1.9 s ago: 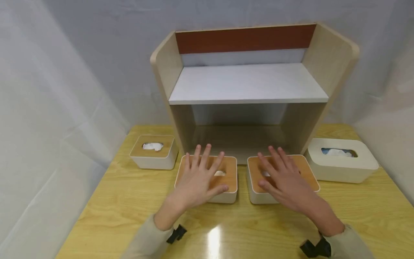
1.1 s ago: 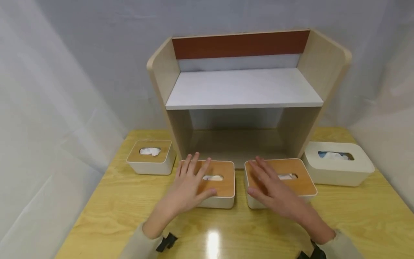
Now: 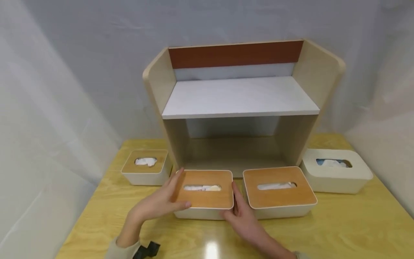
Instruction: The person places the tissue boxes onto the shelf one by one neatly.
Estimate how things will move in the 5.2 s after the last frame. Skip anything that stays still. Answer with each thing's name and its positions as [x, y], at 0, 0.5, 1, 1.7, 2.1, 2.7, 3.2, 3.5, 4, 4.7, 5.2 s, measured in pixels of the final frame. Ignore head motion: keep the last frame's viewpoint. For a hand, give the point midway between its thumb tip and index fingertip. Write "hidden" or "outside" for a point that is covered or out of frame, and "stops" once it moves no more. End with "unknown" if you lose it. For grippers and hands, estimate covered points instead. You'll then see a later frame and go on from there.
white tissue box with wooden lid: [203, 193] [203, 193] [204, 192] [206, 183] [209, 185] [212, 181] [212, 180] [211, 178] [212, 175] [213, 170] [213, 166]
left hand: [183, 182] [177, 184] [177, 184] [179, 178] [183, 179] [185, 177] [184, 176] [185, 176] [186, 177] [184, 174] [184, 173]
right hand: [221, 193] [221, 198] [221, 199] [224, 193] [226, 197] [228, 193] [229, 202] [227, 202] [226, 199] [223, 196] [223, 193]

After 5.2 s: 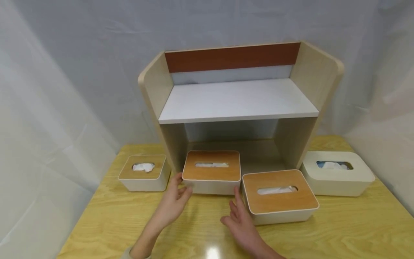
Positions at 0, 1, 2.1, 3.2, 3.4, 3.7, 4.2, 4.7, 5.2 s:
white tissue box with wooden lid: [212, 170] [212, 166] [214, 162] stops
left hand: [182, 178] [185, 180] [189, 181] [196, 184] [197, 184] [202, 187] [206, 189] [223, 190] [234, 194]
right hand: [223, 198] [221, 198] [220, 192] [219, 193] [223, 190] [232, 186] [259, 177] [273, 180] [285, 181]

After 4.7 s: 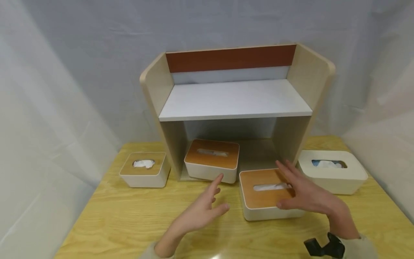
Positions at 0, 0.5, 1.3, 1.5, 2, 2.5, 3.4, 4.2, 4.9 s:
white tissue box with wooden lid: [274, 193] [274, 193] [274, 192] [274, 192] [274, 193] [273, 192] [269, 184] [267, 180] [266, 177]
left hand: [220, 186] [231, 190] [240, 193] [240, 194] [241, 193] [239, 192] [236, 184] [235, 178] [234, 175]
right hand: [269, 177] [280, 178] [286, 178] [286, 178] [285, 180] [282, 181] [278, 181] [276, 178] [275, 174]

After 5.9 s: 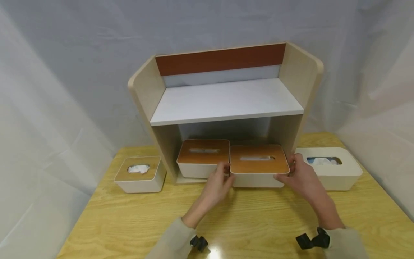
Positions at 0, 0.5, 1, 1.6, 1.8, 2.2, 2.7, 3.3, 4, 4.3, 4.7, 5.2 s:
white tissue box with wooden lid: hidden [257, 160] [256, 157] [256, 154] [255, 153] stops

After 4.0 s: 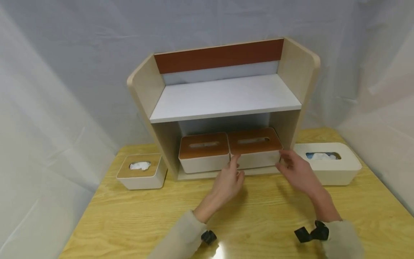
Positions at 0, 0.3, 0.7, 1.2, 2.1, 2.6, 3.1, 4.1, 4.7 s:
left hand: [235, 161] [241, 162] [252, 165] [266, 169] [283, 172] [285, 172] [286, 172] [290, 170] [291, 171]
right hand: [271, 156] [279, 154] [293, 150] [310, 148] [325, 149] [330, 150] [338, 151] [334, 160] [330, 162]

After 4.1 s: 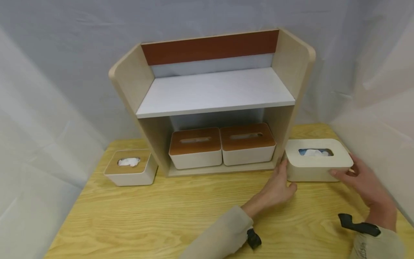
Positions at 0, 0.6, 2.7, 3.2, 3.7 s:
large cream tissue box: [317, 159] [317, 159] [351, 158] [353, 149] [335, 127]
left hand: [283, 168] [283, 168] [300, 170] [293, 161] [274, 140]

